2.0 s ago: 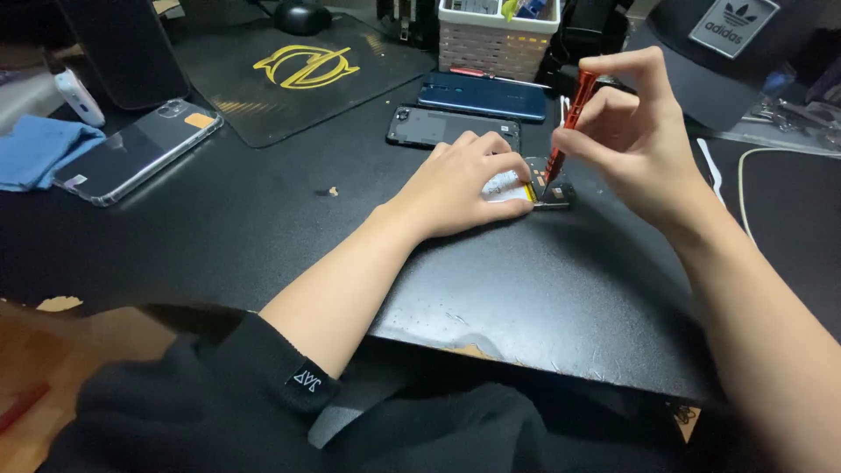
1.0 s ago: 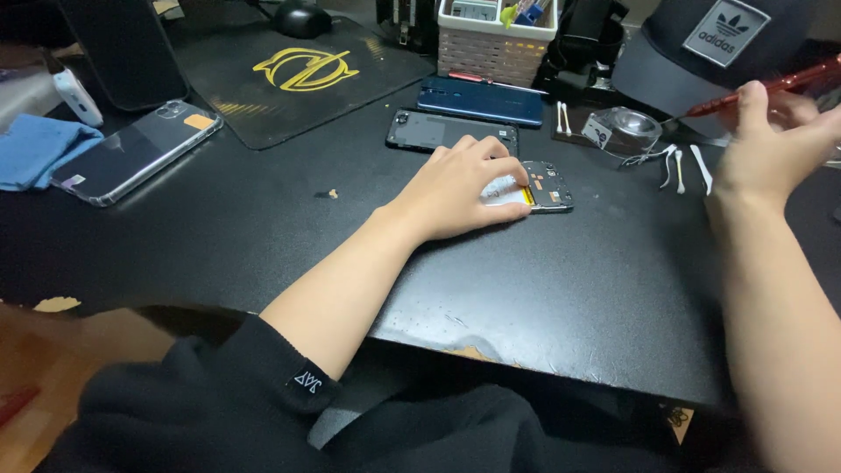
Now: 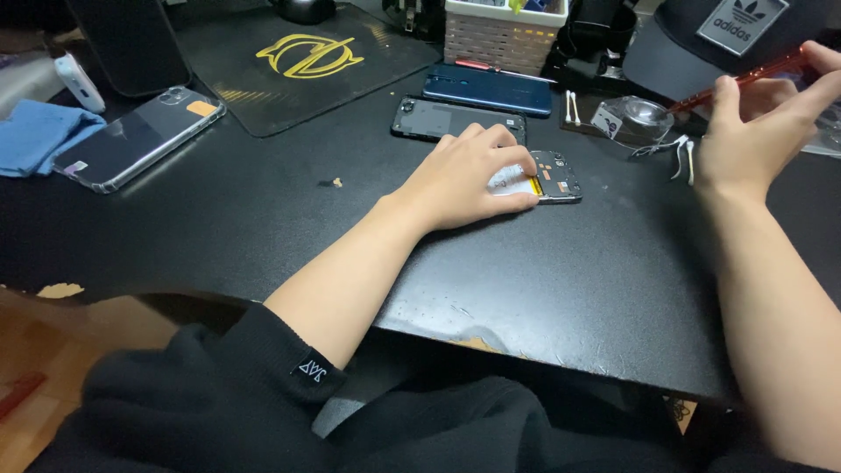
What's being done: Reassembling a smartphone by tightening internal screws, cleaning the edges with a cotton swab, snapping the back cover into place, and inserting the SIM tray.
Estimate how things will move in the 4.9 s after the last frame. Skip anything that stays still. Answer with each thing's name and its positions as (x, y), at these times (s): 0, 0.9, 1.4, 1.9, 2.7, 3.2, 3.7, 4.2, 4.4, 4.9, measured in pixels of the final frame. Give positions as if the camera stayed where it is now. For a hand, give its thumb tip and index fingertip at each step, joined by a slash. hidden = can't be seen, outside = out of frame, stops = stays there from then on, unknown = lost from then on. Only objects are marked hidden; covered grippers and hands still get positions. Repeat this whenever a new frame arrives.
red precision screwdriver: (733, 84) (750, 75) (653, 101) (655, 112) (653, 112) (659, 107) (643, 119) (634, 125) stops
right hand: (730, 79)/(798, 51) (750, 66)/(791, 73) (652, 95)/(703, 57) (651, 104)/(699, 63) (644, 105)/(693, 70) (654, 101)/(704, 66) (638, 107)/(682, 67) (629, 111)/(672, 73) stops

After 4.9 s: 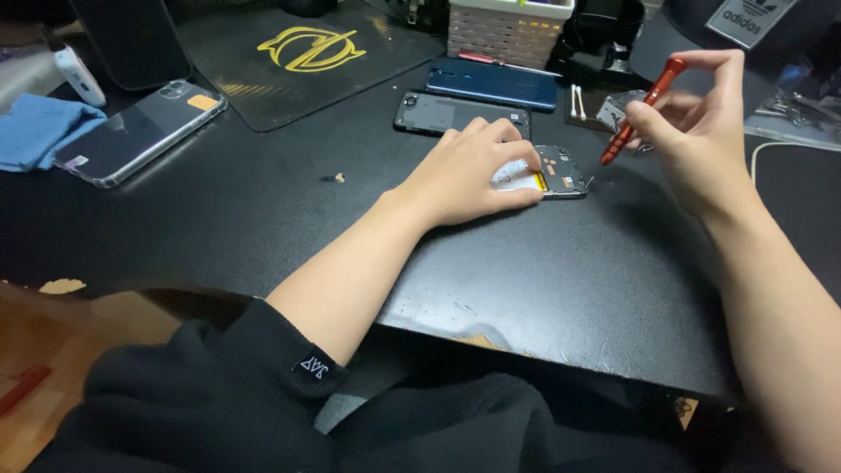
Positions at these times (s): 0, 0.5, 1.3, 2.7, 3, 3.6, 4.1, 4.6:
right hand: (629, 106)/(673, 66) (631, 115)/(664, 59) (605, 118)/(664, 60) (626, 115)/(667, 62) (611, 113)/(678, 63) (624, 117)/(670, 60) (626, 117)/(660, 62) (611, 121)/(674, 64)

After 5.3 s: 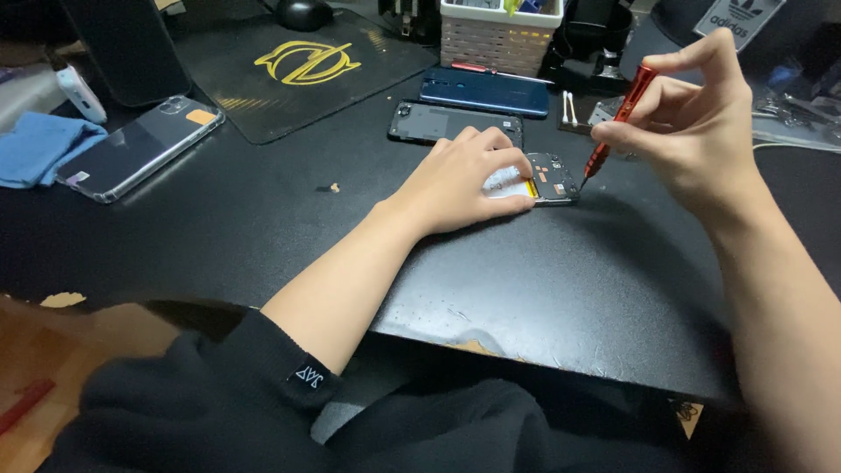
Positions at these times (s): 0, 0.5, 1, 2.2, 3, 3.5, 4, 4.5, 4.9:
red precision screwdriver: (616, 126) (614, 123) (615, 128) (616, 124) (728, 90) (739, 91) (729, 90) (736, 84) (741, 84)
left hand: (532, 203)/(531, 183) (532, 202)/(530, 180) (530, 204)/(530, 184) (531, 204)/(530, 185) (526, 206)/(536, 166) (509, 209)/(528, 204) (507, 209)/(530, 202) (521, 217)/(528, 204) (527, 228)/(530, 207)
right hand: (596, 133)/(657, 75) (613, 131)/(650, 73) (596, 137)/(652, 73) (607, 132)/(654, 74) (734, 48)/(796, 22) (767, 76)/(802, 62) (755, 79)/(789, 61) (769, 68)/(798, 58) (774, 64)/(759, 74)

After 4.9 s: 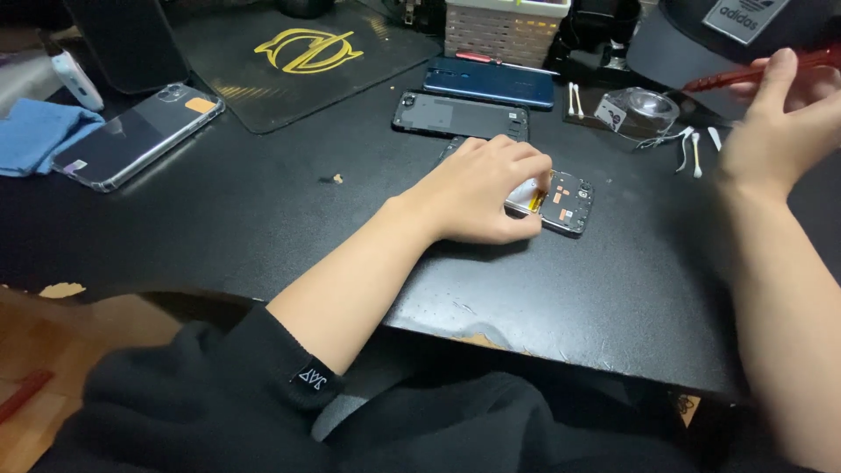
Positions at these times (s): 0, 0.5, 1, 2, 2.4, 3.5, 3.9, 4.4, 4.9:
red precision screwdriver: (756, 74) (740, 74) (728, 77) (710, 81) (707, 82) (636, 111) stops
opened smartphone with exposed battery: (520, 187) (521, 189) (536, 208) (521, 206) (505, 183) stops
left hand: (536, 221)/(539, 199) (537, 225)/(542, 199) (525, 217)/(570, 230) (556, 229)/(517, 170) (514, 215)/(526, 187) (511, 207)/(522, 191) stops
right hand: (791, 54)/(775, 64) (775, 47)/(747, 65) (765, 45)/(734, 64) (745, 46)/(711, 72) (740, 49)/(762, 47) (651, 77)/(698, 71) (649, 78)/(694, 72) (658, 72)/(704, 69) (658, 73)/(705, 70)

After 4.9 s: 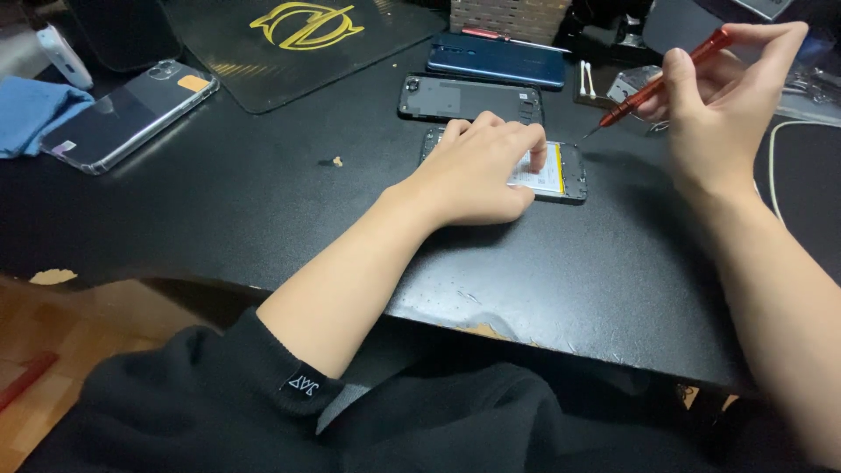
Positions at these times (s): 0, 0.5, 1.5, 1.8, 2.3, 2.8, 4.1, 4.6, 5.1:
red precision screwdriver: (654, 87) (656, 87) (653, 87) (656, 85) (651, 87) (649, 80) (639, 84) stops
right hand: (677, 50)/(728, 46) (678, 51)/(729, 44) (674, 52)/(723, 48) (676, 49)/(728, 43) (670, 51)/(719, 48) (671, 52)/(719, 50) (659, 54)/(707, 51) stops

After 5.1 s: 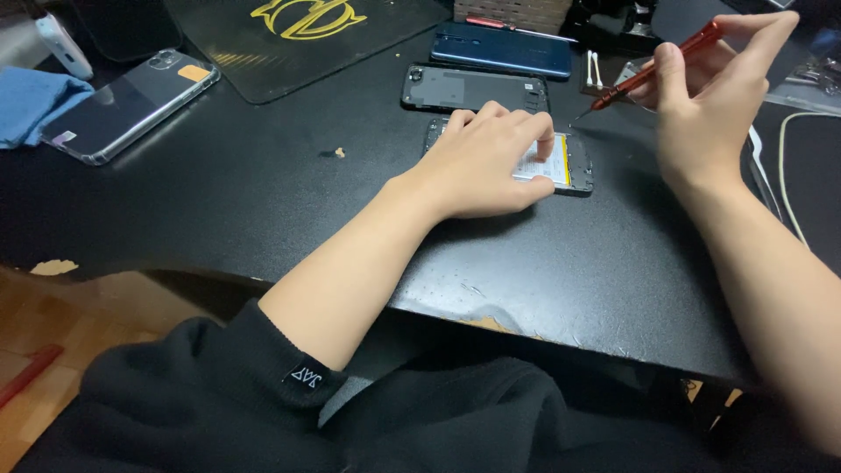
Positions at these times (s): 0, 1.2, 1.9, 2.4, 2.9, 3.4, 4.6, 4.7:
red precision screwdriver: (647, 75) (655, 78) (680, 64) (683, 61) (695, 49) (703, 39) (714, 32) (716, 32)
left hand: (541, 182)/(539, 162) (540, 183)/(538, 164) (589, 124)/(565, 92) (570, 125)/(575, 100) (585, 75)/(571, 95) (604, 72)/(608, 88) (604, 72)/(599, 47) (600, 77)/(591, 49)
right hand: (669, 43)/(718, 36) (679, 42)/(727, 33) (705, 34)/(753, 28) (708, 30)/(758, 23) (740, 13)/(781, 18) outside/(793, 2) outside outside

